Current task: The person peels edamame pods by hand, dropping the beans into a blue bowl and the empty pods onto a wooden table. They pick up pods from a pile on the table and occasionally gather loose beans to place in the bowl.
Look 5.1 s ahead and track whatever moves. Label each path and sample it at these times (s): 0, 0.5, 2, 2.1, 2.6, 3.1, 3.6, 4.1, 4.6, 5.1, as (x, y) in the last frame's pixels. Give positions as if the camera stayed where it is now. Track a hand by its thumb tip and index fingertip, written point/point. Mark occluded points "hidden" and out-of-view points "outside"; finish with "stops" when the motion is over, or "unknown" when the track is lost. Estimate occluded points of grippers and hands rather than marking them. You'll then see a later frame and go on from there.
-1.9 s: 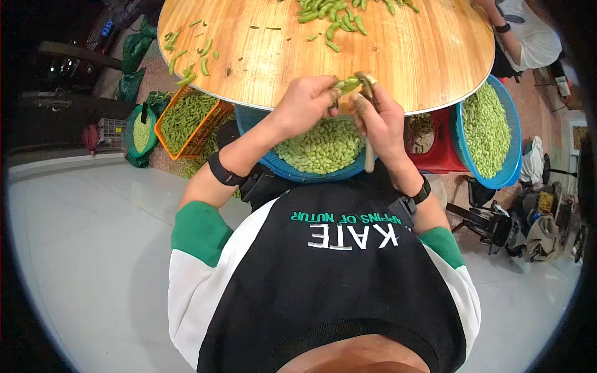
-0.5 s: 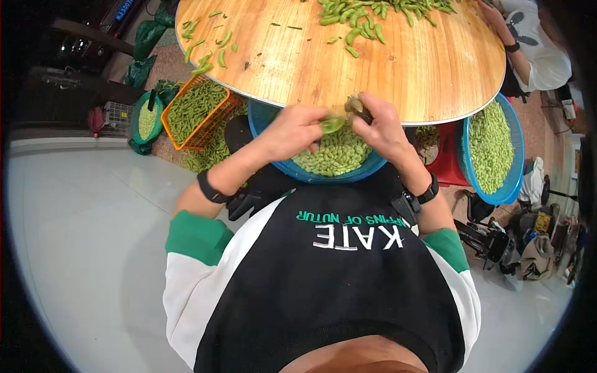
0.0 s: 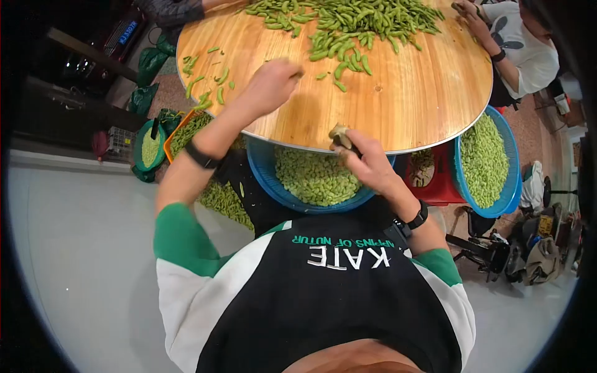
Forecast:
small knife with cream handle: (354, 149) (370, 155) (370, 188) (369, 188) (361, 183) (375, 196) (384, 167) (382, 157) (381, 172) (375, 173)
green edamame pod: hidden (338, 73) (350, 124) (350, 124) (342, 127) (343, 158) hidden hidden hidden hidden
green edamame pod: hidden hidden hidden hidden hidden hidden hidden hidden (367, 113) (355, 122)
left hand: (297, 79)/(298, 74) (326, 82)/(326, 79) (339, 132)/(333, 128) (341, 130)/(334, 128) (341, 128)/(348, 125) (338, 166)/(345, 145) (254, 110)/(266, 97) (341, 71)/(344, 67) (361, 120)/(359, 121) (349, 126)/(347, 126)
right hand: (340, 152)/(335, 139) (370, 110)/(359, 101) (364, 134)/(352, 127) (367, 135)/(353, 128) (351, 141)/(342, 137) (355, 168)/(345, 167) (371, 128)/(359, 117) (380, 116)/(372, 104) (377, 129)/(365, 119) (366, 137)/(354, 126)

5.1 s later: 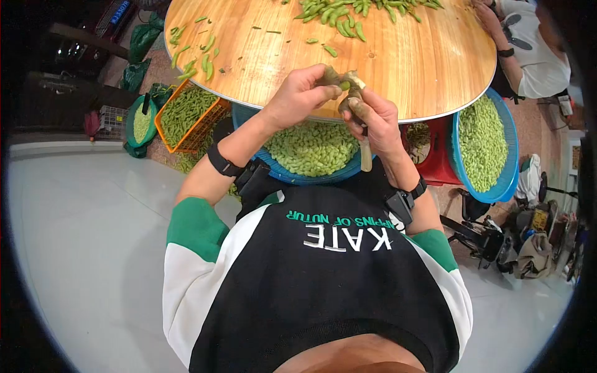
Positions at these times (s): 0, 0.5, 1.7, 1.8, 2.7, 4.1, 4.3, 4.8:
small knife with cream handle: (365, 142) (364, 161) (356, 167) (357, 167) (361, 167) (374, 138) (374, 133) (362, 144)
green edamame pod: (343, 86) (338, 106) (332, 113) (332, 111) (331, 121) hidden hidden hidden
green edamame pod: hidden hidden hidden hidden hidden hidden (343, 41) (352, 76)
left hand: (336, 89)/(334, 90) (330, 107)/(334, 108) (326, 120)/(329, 121) (328, 119)/(331, 116) (328, 116)/(327, 120) (315, 23)/(321, 17) (347, 49)/(344, 44) (340, 80)/(342, 83)
right hand: (355, 101)/(343, 90) (345, 119)/(341, 97) (344, 127)/(329, 120) (345, 127)/(331, 120) (336, 136)/(334, 115) (366, 92)/(357, 79) (373, 85)/(363, 71) (362, 94)/(348, 87)

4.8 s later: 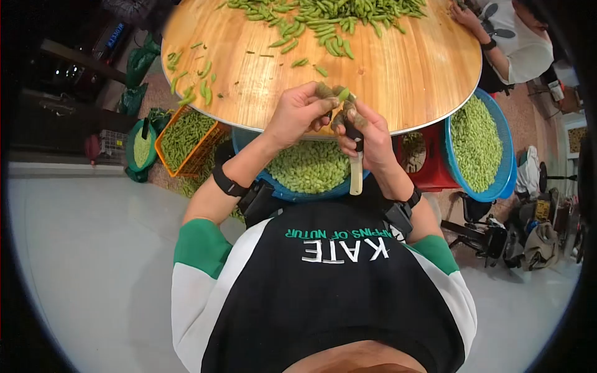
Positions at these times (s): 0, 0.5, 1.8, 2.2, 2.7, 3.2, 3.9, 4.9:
small knife with cream handle: (356, 159) (353, 160) (355, 175) (345, 141) (343, 149) (328, 158) (352, 148) (356, 166)
green edamame pod: (342, 95) (337, 104) (329, 125) (326, 138) (326, 151) hidden hidden hidden
green edamame pod: hidden hidden hidden hidden hidden hidden (315, 63) (334, 104)
left hand: (332, 100)/(334, 102) (327, 104)/(330, 102) (320, 138)/(317, 138) (321, 146)/(317, 149) (317, 155)/(319, 149) (235, 137)/(236, 135) (306, 71)/(307, 71) (319, 110)/(329, 108)
right hand: (353, 112)/(339, 106) (347, 118)/(335, 112) (332, 131)/(334, 115) (334, 138)/(337, 129) (335, 150)/(335, 138) (316, 159)/(318, 148) (348, 104)/(337, 92) (349, 112)/(335, 104)

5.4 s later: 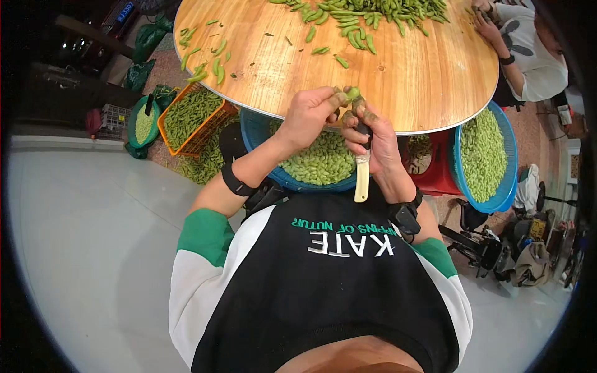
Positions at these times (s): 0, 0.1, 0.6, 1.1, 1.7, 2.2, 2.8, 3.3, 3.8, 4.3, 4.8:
small knife with cream handle: (363, 162) (363, 159) (363, 128) (343, 157) (371, 150) (366, 135) (374, 156) (378, 173) (374, 180) (368, 167) (358, 148)
green edamame pod: (351, 95) (349, 99) (347, 116) (265, 134) hidden hidden hidden hidden hidden hidden hidden
green edamame pod: hidden hidden hidden hidden hidden (357, 66) (361, 89) (362, 104) (356, 102) (351, 109) (337, 153)
left hand: (342, 97)/(343, 107) (337, 97)/(341, 109) (334, 127)/(331, 129) (249, 142)/(250, 137) (320, 17)/(315, 15) (348, 74)/(347, 68) (350, 97)/(348, 97) (350, 116)/(348, 113) (346, 117)/(343, 110) (338, 122)/(340, 120) (332, 156)/(327, 160)
right hand: (364, 110)/(357, 107) (362, 112)/(353, 108) (351, 121)/(355, 103) (338, 157)/(338, 147) (362, 109)/(351, 95) (370, 89)/(360, 79) (373, 108)/(359, 99) (377, 118)/(366, 117) (374, 119)/(362, 113) (354, 120)/(360, 99) (346, 149)/(349, 134)

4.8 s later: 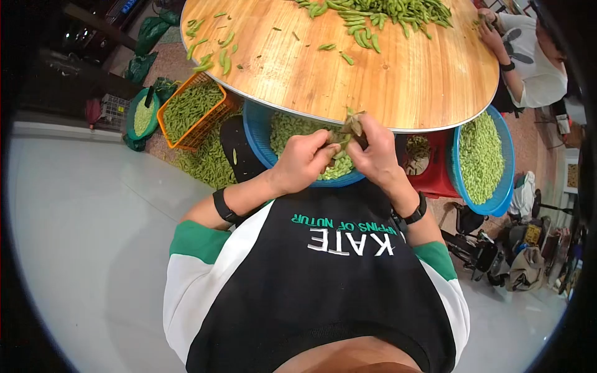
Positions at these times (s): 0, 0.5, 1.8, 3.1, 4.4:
small knife with cream handle: (362, 141) (348, 162) (375, 169) (366, 169) (353, 137)
green edamame pod: (349, 121) (349, 121) (357, 113) (351, 103) (266, 127)
left hand: (336, 148)/(331, 151) (327, 160)/(334, 153) (347, 117)/(350, 120) (342, 114)/(336, 115) (257, 128)/(260, 124)
right hand: (350, 141)/(354, 127) (344, 157)/(343, 145) (371, 129)/(358, 112) (366, 115)/(355, 109) (342, 134)/(344, 127)

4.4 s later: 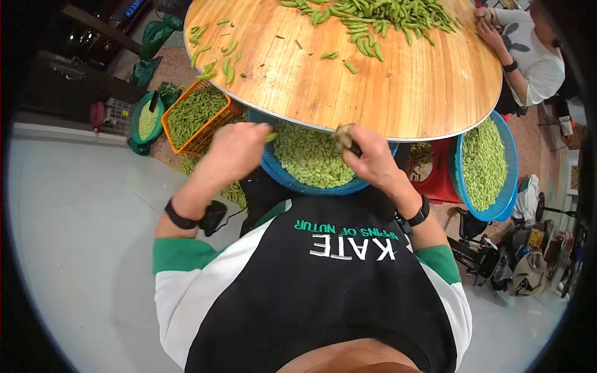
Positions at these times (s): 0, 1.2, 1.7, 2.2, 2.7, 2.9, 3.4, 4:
small knife with cream handle: (355, 148) (364, 157) (367, 164) (367, 167) (365, 167) (363, 169) (356, 154) (371, 155)
green edamame pod: hidden (347, 99) (348, 114) (346, 113) (349, 119) (348, 118) hidden hidden
left hand: (261, 139)/(263, 134) (344, 101)/(346, 94) (345, 118)/(348, 114) (346, 120)/(344, 116) (342, 117)/(343, 117) (340, 125)/(340, 126) (257, 127)/(262, 123) (329, 73)/(333, 65)
right hand: (345, 145)/(346, 138) (363, 109)/(350, 103) (360, 124)/(347, 111) (359, 126)/(347, 122) (356, 133)/(345, 128) (349, 137)/(343, 124) (349, 153)/(343, 136) (373, 110)/(363, 97)

